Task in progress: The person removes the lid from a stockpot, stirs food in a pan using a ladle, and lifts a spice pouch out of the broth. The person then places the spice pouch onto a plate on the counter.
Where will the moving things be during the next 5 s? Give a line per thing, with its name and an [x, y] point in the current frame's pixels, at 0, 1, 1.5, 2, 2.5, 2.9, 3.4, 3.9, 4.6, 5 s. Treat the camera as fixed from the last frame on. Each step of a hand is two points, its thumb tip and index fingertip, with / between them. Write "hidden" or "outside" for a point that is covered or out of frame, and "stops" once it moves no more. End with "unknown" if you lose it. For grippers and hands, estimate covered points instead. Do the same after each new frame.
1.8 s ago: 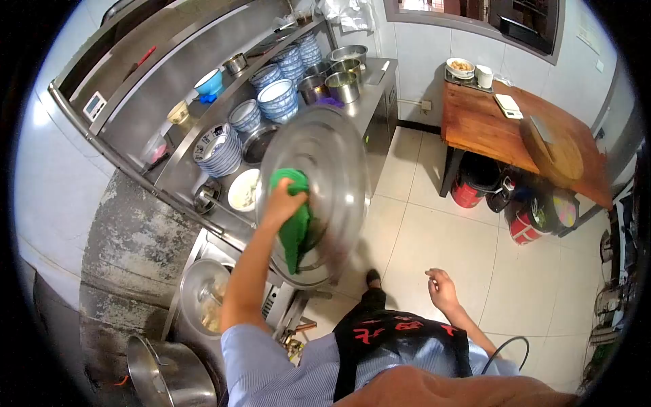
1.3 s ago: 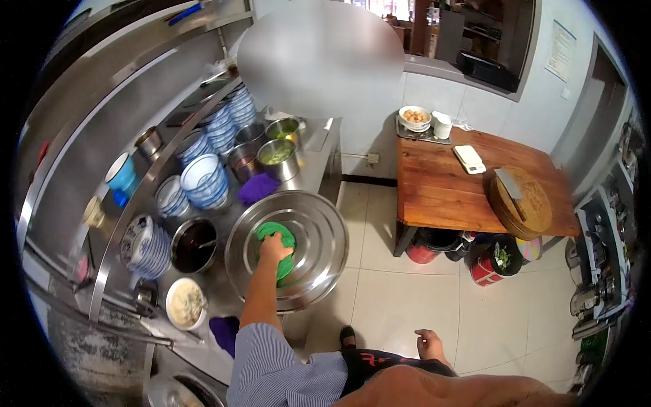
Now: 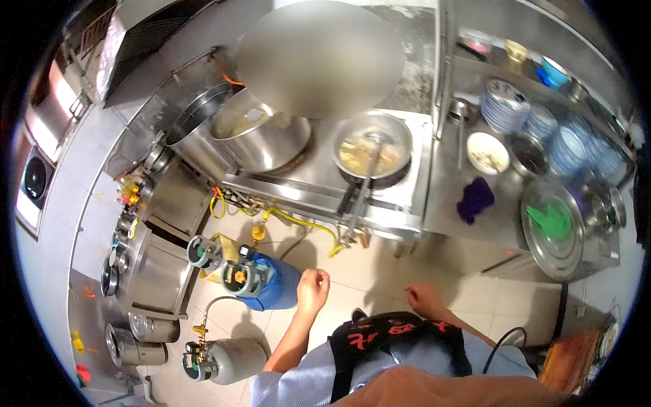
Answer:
knotted spice pouch: [254, 116] [254, 116] [254, 116] [253, 112] [249, 118] [250, 131] [248, 133] [250, 144] [247, 120] [238, 109]
left hand: [326, 277]/[324, 277] [224, 117]/[223, 118] [249, 107]/[251, 106] [248, 105]/[250, 106] [239, 114]/[240, 115] [232, 113]/[233, 112] [231, 126]/[231, 125] [240, 139]/[240, 137] [234, 114]/[235, 112] [228, 99]/[229, 96]
right hand: [410, 294]/[410, 292] [321, 165]/[321, 163] [310, 163]/[309, 160] [304, 153]/[304, 151] [302, 161]/[302, 155] [300, 151]/[300, 146] [308, 145]/[306, 141] [308, 148]/[305, 144] [312, 157]/[311, 151] [317, 164]/[316, 160]

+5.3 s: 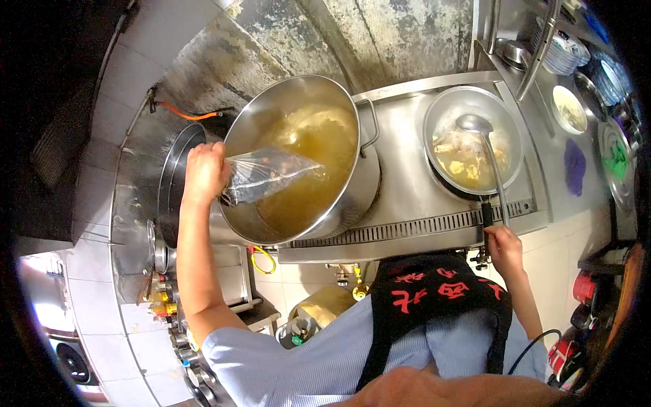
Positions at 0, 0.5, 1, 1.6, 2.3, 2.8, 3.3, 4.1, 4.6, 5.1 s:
knotted spice pouch: [264, 174] [262, 169] [252, 177] [256, 191] [265, 186] [257, 165] [257, 146] [245, 173] [253, 168] [271, 161]
left hand: [221, 163]/[219, 157] [215, 153]/[213, 150] [219, 159]/[214, 154] [236, 153]/[231, 150] [234, 177]/[234, 169] [231, 232]/[223, 224] [311, 285]/[308, 281] [340, 299]/[341, 295] [345, 300]/[345, 299] [348, 304]/[348, 303]
right hand: [491, 236]/[490, 231] [502, 241]/[501, 237] [440, 196]/[432, 189] [262, 170]/[260, 170] [253, 148]/[251, 146] [241, 118]/[242, 114] [231, 97]/[234, 91] [216, 118]/[225, 117] [229, 118]/[233, 112] [248, 108]/[251, 106]

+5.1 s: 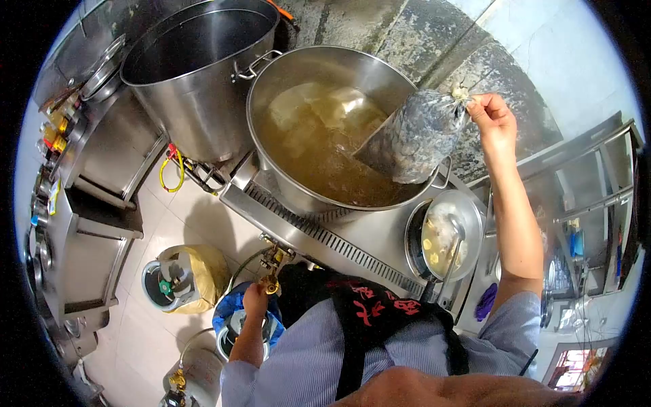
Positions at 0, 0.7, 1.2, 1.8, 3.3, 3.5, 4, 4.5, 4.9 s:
knotted spice pouch: [415, 137] [432, 139] [431, 139] [429, 138] [417, 143] [425, 149] [433, 144] [450, 128] [424, 134]
left hand: [263, 290]/[261, 289] [242, 294]/[242, 294] [246, 293]/[245, 293] [248, 291]/[247, 292] [361, 136]/[361, 129] [373, 140]/[370, 139] [380, 115]/[381, 116] [410, 93]/[405, 94] [394, 110]/[391, 107]
right hand: [469, 102]/[469, 103] [480, 113]/[480, 113] [480, 113]/[480, 113] [480, 109]/[480, 111] [462, 95]/[462, 94] [473, 107]/[473, 104] [486, 128]/[485, 125] [503, 118]/[499, 115] [485, 125]/[484, 118]

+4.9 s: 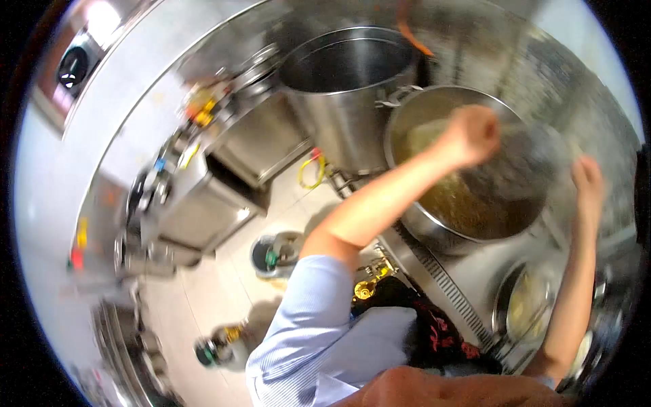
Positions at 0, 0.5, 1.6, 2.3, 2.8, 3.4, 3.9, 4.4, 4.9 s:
knotted spice pouch: [519, 165] [506, 163] [517, 160] [512, 163] [502, 167] [501, 167] [502, 157] [506, 156] [511, 156]
left hand: [489, 137]/[487, 134] [481, 132]/[478, 130] [488, 122]/[485, 120] [471, 120]/[469, 119] [463, 119]/[460, 117] [464, 122]/[460, 122] [463, 120]/[463, 118] [472, 119]/[470, 117] [479, 117]/[476, 115]
right hand: [577, 163]/[577, 156] [569, 165]/[566, 163] [564, 160]/[567, 156] [559, 164]/[561, 162] [549, 170]/[550, 169] [546, 167]/[547, 165] [548, 158]/[548, 155] [552, 159]/[552, 155] [556, 162]/[557, 158]

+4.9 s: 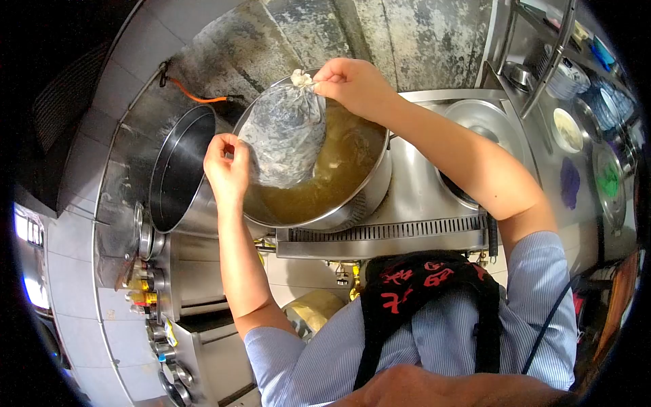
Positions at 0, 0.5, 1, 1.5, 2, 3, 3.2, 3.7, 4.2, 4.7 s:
knotted spice pouch: [284, 134] [284, 133] [286, 135] [311, 150] [320, 158] [285, 144] [279, 143] [252, 147] [240, 148] [240, 145]
long steel ladle: [483, 134] [483, 134] [483, 134] [483, 134] [483, 134] [512, 179] [538, 157] [381, 97] [352, 126] [359, 117]
left hand: [239, 142]/[237, 142] [239, 142]/[238, 143] [243, 145]/[242, 146] [257, 152]/[251, 139] [276, 137]/[272, 135] [230, 123]/[228, 121] [230, 122]/[228, 121] [210, 131]/[207, 132] [196, 136]/[194, 135] [206, 137]/[205, 138]
right hand: [317, 89]/[319, 84] [317, 91]/[319, 86] [302, 89]/[304, 84] [279, 114]/[283, 112] [300, 121]/[302, 122] [517, 216]/[523, 206] [540, 202]/[545, 193] [486, 109]/[472, 94] [414, 101]/[398, 98] [402, 90]/[395, 84]

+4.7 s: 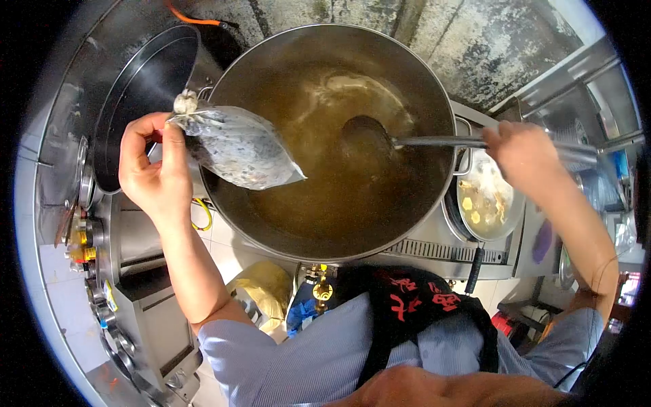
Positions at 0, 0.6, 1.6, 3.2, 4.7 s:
knotted spice pouch: [237, 148] [241, 148] [235, 151] [230, 186] [294, 176]
long steel ladle: [422, 141] [425, 103] [417, 105] [382, 161] [516, 233]
left hand: [169, 121]/[166, 121] [172, 124]/[169, 122] [178, 155]/[170, 156] [182, 189]/[174, 187] [183, 127]/[173, 121]
right hand: [499, 149]/[491, 134] [527, 148]/[505, 113] [571, 194]/[568, 160] [567, 266]/[585, 242] [491, 272]/[497, 265]

